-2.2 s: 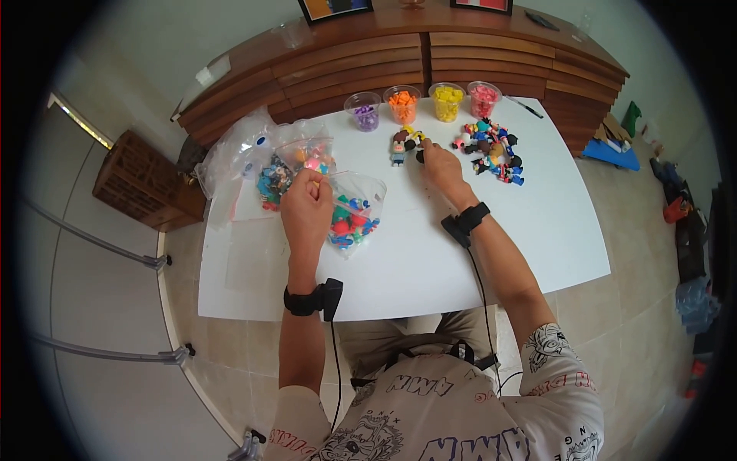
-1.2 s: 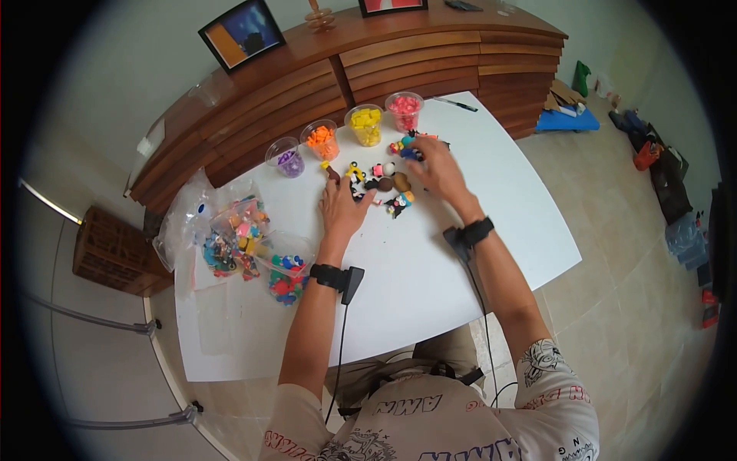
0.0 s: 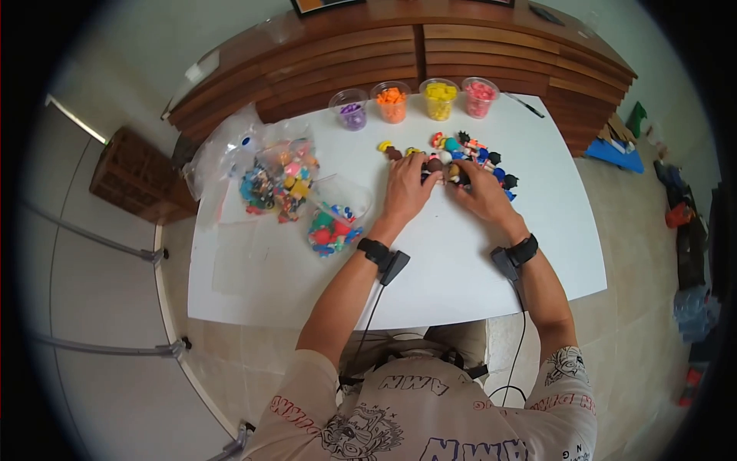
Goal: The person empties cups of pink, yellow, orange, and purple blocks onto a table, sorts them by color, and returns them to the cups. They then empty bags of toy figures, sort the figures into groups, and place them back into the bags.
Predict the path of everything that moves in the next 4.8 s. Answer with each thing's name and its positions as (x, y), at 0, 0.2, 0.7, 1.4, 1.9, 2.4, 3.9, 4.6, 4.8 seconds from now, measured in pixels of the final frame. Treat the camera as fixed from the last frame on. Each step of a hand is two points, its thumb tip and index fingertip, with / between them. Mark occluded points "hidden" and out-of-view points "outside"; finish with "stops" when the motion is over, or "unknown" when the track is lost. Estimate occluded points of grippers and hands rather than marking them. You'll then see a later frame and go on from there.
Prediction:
clear zip bag with red, green and blue toys: (335, 219) (335, 219) (335, 219) (324, 228) (313, 227) stops
bunch of dark-haired toy figures: (440, 172) (436, 168) (427, 171) (323, 195) (308, 207) (314, 202) hidden hidden hidden
left hand: (437, 174)/(427, 161) (426, 163)/(419, 154) (412, 166)/(422, 161) (299, 186)/(297, 183) (283, 187)/(282, 187) (278, 186)/(278, 189) (278, 193)/(276, 195) (282, 196)/(280, 199) (283, 197)/(281, 201)
right hand: (454, 190)/(456, 163) (460, 179)/(459, 159) (419, 179)/(427, 169) (319, 208)/(318, 181) (338, 223)/(332, 204) (343, 194)/(349, 195) (337, 220)/(337, 214) (328, 195)/(328, 184) (315, 196)/(317, 187)

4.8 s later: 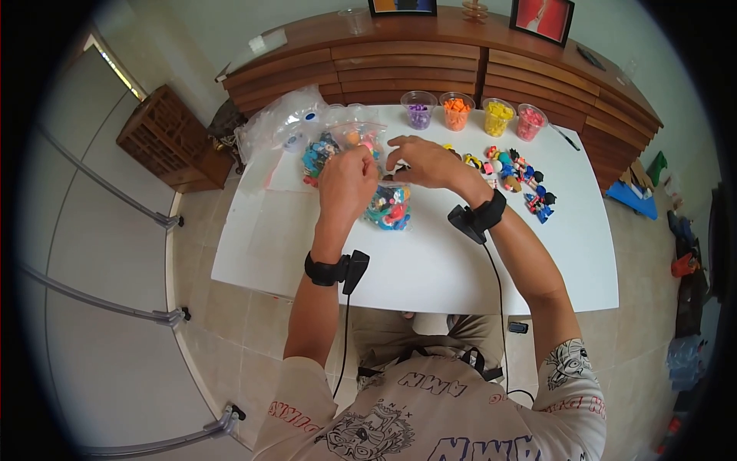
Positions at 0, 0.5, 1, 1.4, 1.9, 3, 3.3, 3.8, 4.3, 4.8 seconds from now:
clear zip bag with red, green and blue toys: (389, 201) (388, 201) (391, 199) (389, 199) (390, 200) (330, 185) (321, 185) (307, 190) stops
clear zip bag: (275, 227) (275, 227) (275, 227) (275, 227) (275, 227) (275, 227) (275, 227) (253, 231) (313, 228) (424, 212)
left hand: (370, 165)/(367, 168) (365, 165)/(362, 167) (353, 170)/(350, 175) (356, 168)/(353, 167) (377, 177)/(373, 179) (308, 163)/(315, 161) (287, 171)/(290, 171) (250, 229)/(244, 230) (310, 225)/(302, 216) (409, 206)/(408, 193)
right hand: (395, 173)/(396, 166) (396, 177)/(399, 168) (412, 179)/(414, 170) (399, 177)/(403, 169) (410, 166)/(402, 164) (343, 156)/(348, 161) (326, 155)/(333, 160) (312, 153)/(315, 159) (342, 175)/(343, 170) (454, 179)/(450, 174)

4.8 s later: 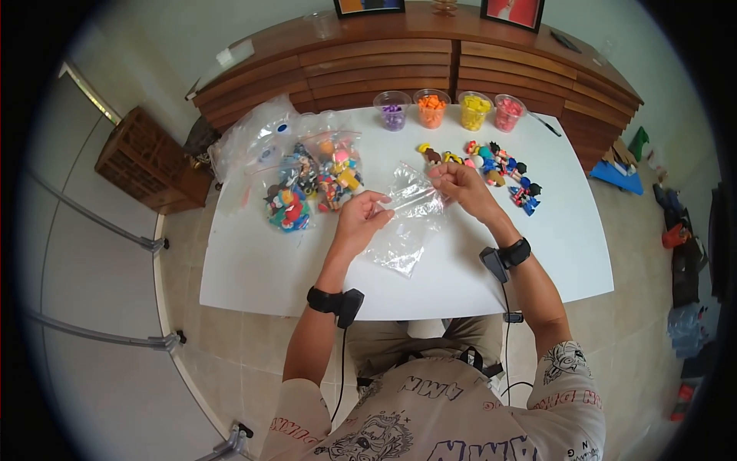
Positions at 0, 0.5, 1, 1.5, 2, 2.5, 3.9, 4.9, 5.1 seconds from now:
clear zip bag: (405, 219) (465, 209) (441, 217) (420, 221) (425, 220) (424, 222) (442, 212) (436, 211) (431, 208)
tan toy figure: (494, 179) (494, 179) (494, 179) (494, 179) (494, 179) (494, 179) (494, 179) (478, 165) (474, 162)
left hand: (390, 213)/(387, 200) (412, 203)/(408, 201) (420, 219)/(412, 221) (421, 218)/(415, 220) (412, 218)/(407, 222) (422, 234)/(412, 225) (431, 206)/(424, 208) (422, 206)/(416, 209) (419, 203)/(413, 206)
right hand: (434, 181)/(429, 176) (473, 174)/(467, 177) (427, 235)/(422, 243) (441, 223)/(438, 228) (433, 228)/(435, 238) (430, 232)/(436, 242) (519, 210)/(524, 192) (474, 167)/(472, 153) (468, 176)/(473, 167)

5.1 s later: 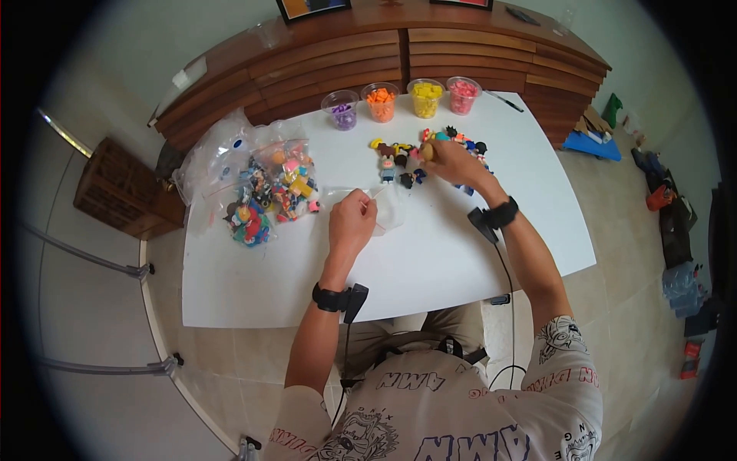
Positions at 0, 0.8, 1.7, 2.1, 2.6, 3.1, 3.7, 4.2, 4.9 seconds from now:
clear zip bag: (375, 207) (376, 213) (373, 213) (372, 215) (377, 212) (376, 215) (349, 206) (365, 211) (308, 190)
pig figure in grey-blue outfit: (387, 168) (387, 168) (387, 168) (371, 169) (411, 193) (394, 215) hidden hidden hidden
tan toy figure: (427, 151) (395, 210) (390, 216) (388, 216) (391, 217) hidden hidden hidden hidden
white and pink toy figure: (423, 158) (386, 228) (387, 229) (387, 230) (386, 227) hidden hidden hidden hidden
teal, red and yellow toy figure: (435, 136) (431, 137) (394, 155) (371, 169) (407, 170) (384, 202) (375, 199) (368, 197) hidden
left hand: (371, 202)/(366, 205) (372, 209)/(367, 212) (376, 207)/(370, 211) (375, 209)/(368, 213) (373, 198)/(367, 203) (368, 194)/(364, 199) (361, 201)/(359, 204) (361, 206)/(356, 208) (275, 165)/(272, 171)
right hand: (420, 167)/(426, 157) (432, 138)/(433, 129) (398, 164)/(389, 152) (373, 172)/(369, 166) (404, 181)/(395, 177) (384, 216)/(393, 207) (372, 195)/(367, 187) (388, 215)/(394, 223) (339, 155)/(350, 165)

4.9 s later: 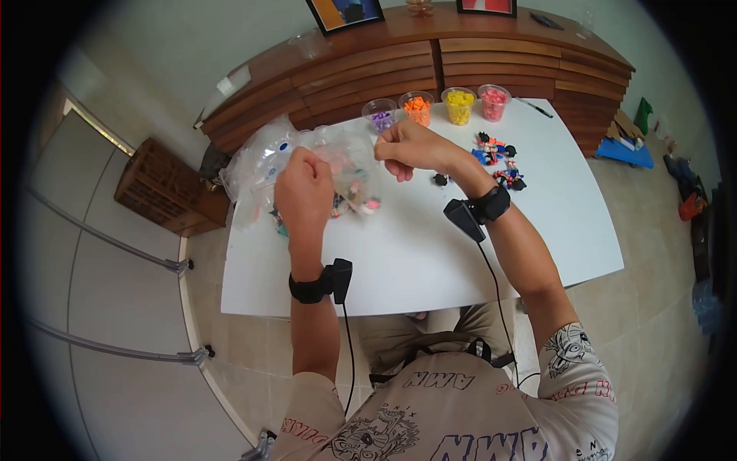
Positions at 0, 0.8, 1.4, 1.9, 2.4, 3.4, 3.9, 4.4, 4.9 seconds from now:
clear zip bag: (350, 184) (407, 205) (405, 203) (397, 209) (382, 217) (413, 195) stops
brown and yellow toy figure: (419, 150) (419, 150) (426, 147) (402, 185) (390, 204) hidden hidden hidden hidden
yellow and black toy figure: (440, 151) (440, 150) (434, 150) (407, 183) (383, 199) hidden hidden hidden hidden
blue and red toy figure: (486, 156) (486, 156) (486, 156) (486, 156) (486, 156) (484, 156) (485, 156) (520, 134) (500, 179)
left hand: (321, 162)/(318, 167) (401, 187)/(393, 191) (397, 187)/(389, 192) (386, 182)/(381, 184) (366, 192)/(363, 194) (401, 185)/(395, 186) stops
right hand: (378, 154)/(388, 163) (430, 157)/(436, 145) (428, 158)/(425, 139) (402, 205)/(400, 190) (406, 196)/(410, 194) (491, 161)/(489, 142) (491, 153)/(490, 148) (524, 122)/(519, 122) (505, 170)/(500, 166)

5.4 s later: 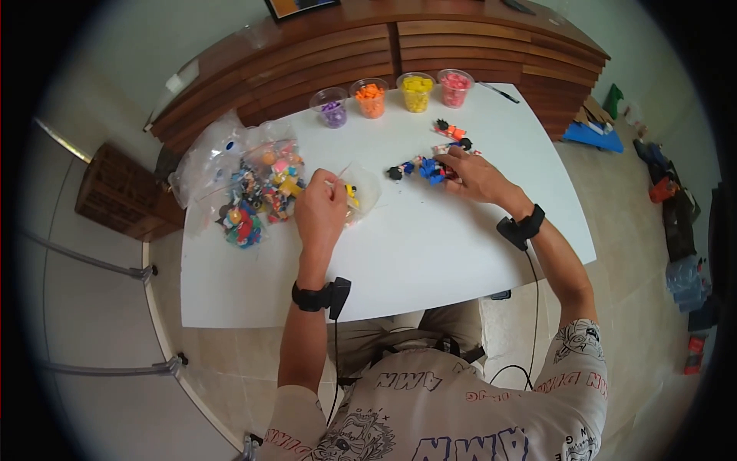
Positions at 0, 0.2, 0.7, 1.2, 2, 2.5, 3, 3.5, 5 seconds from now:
clear zip bag: (358, 195) (350, 201) (326, 217) (318, 216) (323, 211) (333, 206) (334, 207) (329, 226) (329, 202)
black-haired figure in blue top: (456, 145) (456, 145) (456, 145) (456, 145) (456, 145) (456, 145) (435, 140) (318, 207) (295, 211)
black-haired figure in blue top: (480, 171) (480, 171) (480, 171) (480, 171) (480, 171) (483, 166) (442, 147) (332, 205) (322, 201)
blue and red toy figure: (434, 169) (381, 174) (326, 197) (326, 198) hidden hidden hidden hidden hidden
blue and red toy figure: (435, 175) (385, 182) (325, 211) (321, 215) hidden hidden hidden hidden hidden
left hand: (339, 182)/(333, 187) (338, 181)/(334, 183) (308, 180)/(305, 183) (289, 183)/(289, 184) (287, 186)/(287, 189) (300, 184)/(297, 189) (304, 186)/(298, 192) (312, 182)/(306, 191) (302, 190)/(293, 202)
right hand: (450, 184)/(438, 156) (399, 190)/(385, 162) (335, 208)/(323, 187) (349, 194)/(357, 194) (348, 176)/(354, 179) (485, 174)/(489, 164) (450, 156)/(441, 136) (339, 202)/(340, 182) (342, 163)/(350, 167)

